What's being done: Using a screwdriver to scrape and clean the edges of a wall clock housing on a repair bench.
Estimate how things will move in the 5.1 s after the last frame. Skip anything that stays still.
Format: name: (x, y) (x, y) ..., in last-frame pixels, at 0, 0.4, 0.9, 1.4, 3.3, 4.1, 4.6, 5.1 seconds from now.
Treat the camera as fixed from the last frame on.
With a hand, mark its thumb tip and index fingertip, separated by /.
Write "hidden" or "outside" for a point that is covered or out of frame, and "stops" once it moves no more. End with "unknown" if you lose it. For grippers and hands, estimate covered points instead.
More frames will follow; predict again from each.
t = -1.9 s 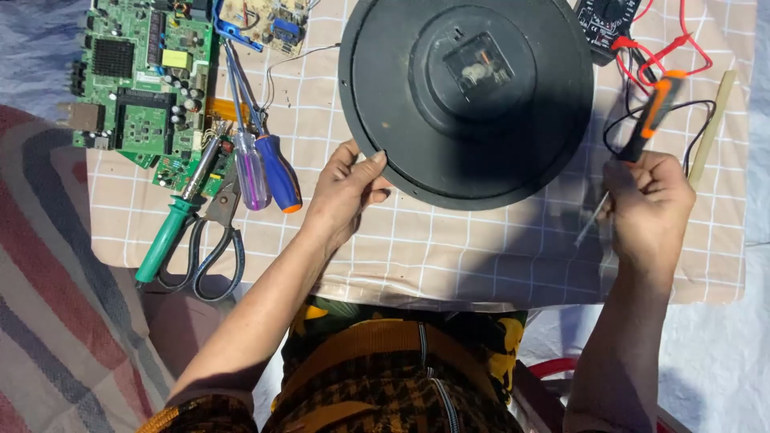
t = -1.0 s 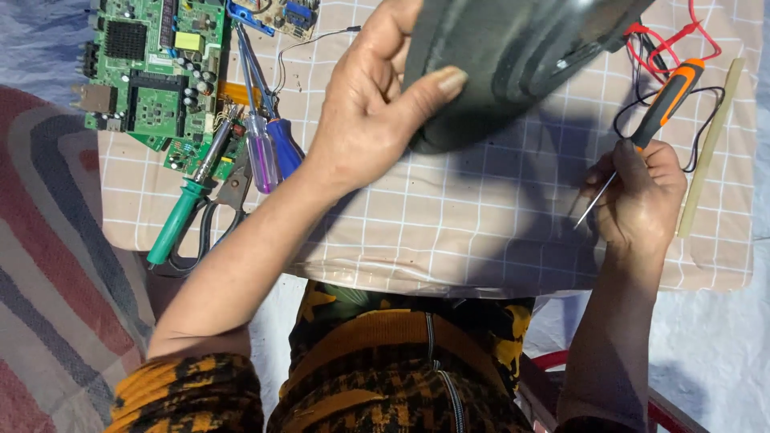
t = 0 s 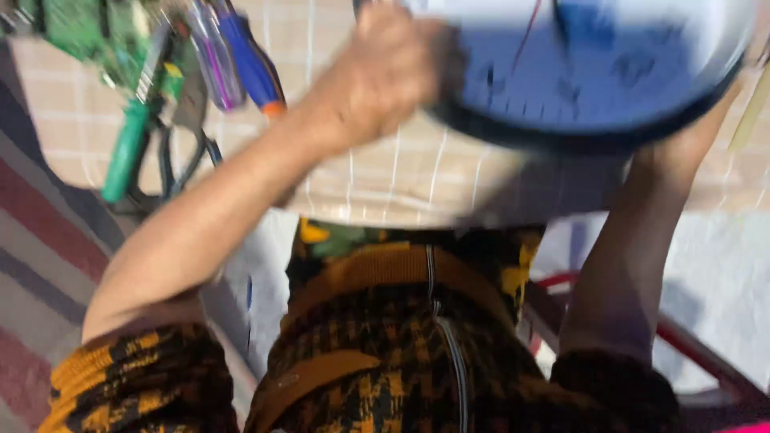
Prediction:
round black wall clock: (571, 42) (572, 62) (582, 63) outside (405, 38) outside outside outside
orange and black screwdriver: hidden hidden hidden hidden hidden (562, 57) (628, 39) outside
left hand: (443, 77)/(440, 93) (419, 49)/(449, 69) (455, 80)/(460, 81) (450, 117)/(472, 105) (382, 95)/(362, 93) outside (288, 8)/outside (246, 64)/(237, 43)
right hand: (670, 41)/(661, 37) (658, 58)/(647, 45) (570, 171)/(569, 167) (525, 193)/(527, 190) (616, 40)/outside (657, 71)/(644, 43) (628, 108)/(622, 102) outside

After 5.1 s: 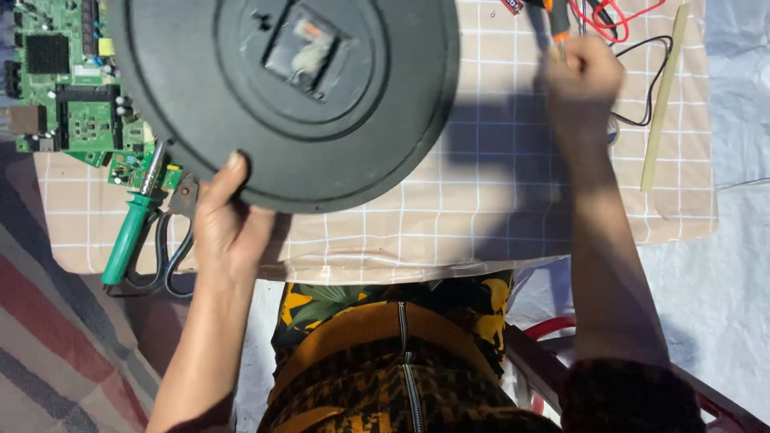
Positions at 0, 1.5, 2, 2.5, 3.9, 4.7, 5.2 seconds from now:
round black wall clock: (286, 66) (163, 70) (359, 59) (344, 17) outside outside outside
orange and black screwdriver: (558, 26) (425, 5) (601, 70) (625, 43) (668, 49) (615, 45) (634, 32)
left hand: (243, 161)/(236, 146) (95, 117)/(101, 92) (267, 98)/(265, 81) (225, 37)/(223, 8) (300, 30)/outside (306, 3)/outside outside
right hand: (556, 60)/(565, 72) (409, 31)/(433, 63) (562, 77)/(540, 90) (596, 56)/(573, 53) (595, 71)/(620, 46) (560, 68)/(581, 61) (578, 61)/(594, 41)

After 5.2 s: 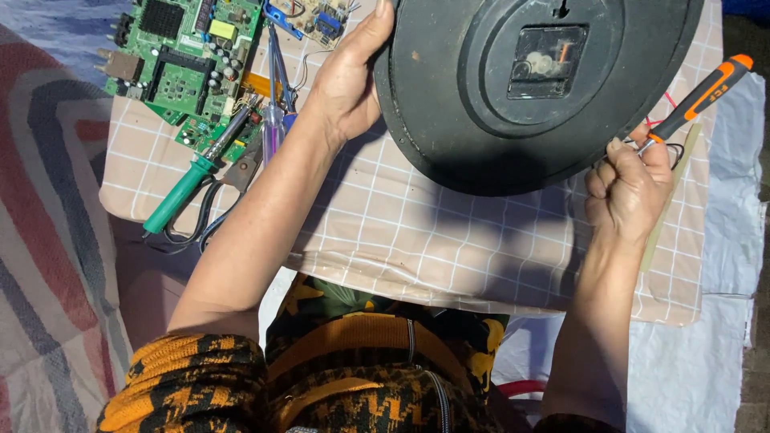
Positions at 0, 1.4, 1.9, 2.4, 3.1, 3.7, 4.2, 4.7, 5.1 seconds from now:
round black wall clock: (535, 66) (479, 101) (467, 124) stops
orange and black screwdriver: (664, 130) (682, 115) (548, 185) (501, 203) (484, 207) (502, 197) (496, 197) (493, 204) (503, 194)
left hand: (387, 7)/(423, 7) (413, 117)/(417, 101) (410, 120)/(407, 99) stops
right hand: (613, 142)/(629, 129) (650, 117)/(634, 118) (498, 180)/(500, 176) (461, 186)/(462, 186) (454, 187)/(456, 185) (472, 176)/(468, 177) (460, 181)/(461, 184) (455, 187)/(454, 191) (459, 176)/(459, 184)

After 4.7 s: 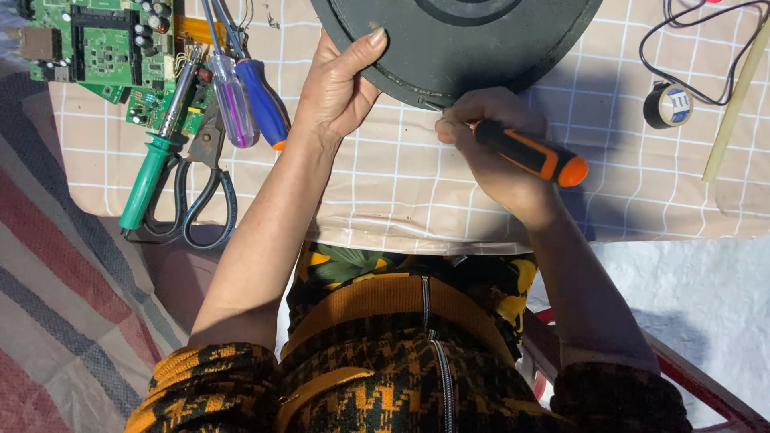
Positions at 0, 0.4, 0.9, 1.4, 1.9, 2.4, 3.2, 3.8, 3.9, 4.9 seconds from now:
orange and black screwdriver: (502, 140) (513, 125) (500, 140) (514, 124) (508, 134) (514, 120) (510, 132) (504, 142) (504, 142) (499, 148)
right hand: (450, 124)/(448, 131) (452, 109)/(454, 120) (449, 120)/(451, 125) (457, 99)/(473, 116) (452, 118)/(460, 123) (455, 107)/(462, 114) (457, 110)/(471, 123) (448, 119)/(460, 131) (451, 115)/(460, 118) (460, 123)/(454, 137)

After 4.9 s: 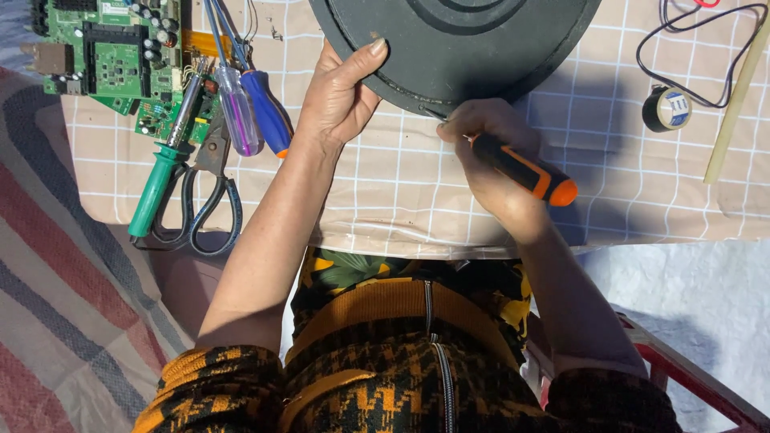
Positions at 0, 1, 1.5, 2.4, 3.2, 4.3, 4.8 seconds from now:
orange and black screwdriver: (496, 153) (513, 133) (492, 152) (500, 150) (504, 148) (497, 146) (496, 131)
right hand: (457, 128)/(452, 143) (466, 128)/(455, 120) (445, 134)/(446, 131) (451, 127)/(453, 125) (455, 128)/(460, 124) (448, 129)/(451, 126) (445, 117)/(457, 108)

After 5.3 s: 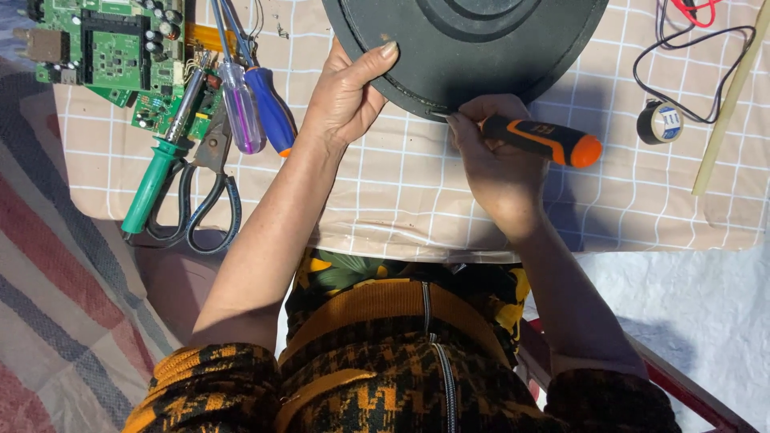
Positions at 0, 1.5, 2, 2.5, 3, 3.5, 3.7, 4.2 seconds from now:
orange and black screwdriver: (509, 131) (527, 109) (519, 119) (523, 104) (509, 120) (506, 113) (517, 105) (510, 106)
right hand: (459, 117)/(464, 123) (488, 107)/(578, 88) (503, 111)/(519, 104) (518, 111)/(580, 79) (503, 125)/(526, 100) (502, 126)/(533, 92) (518, 121)/(590, 61) (527, 110)/(576, 62)

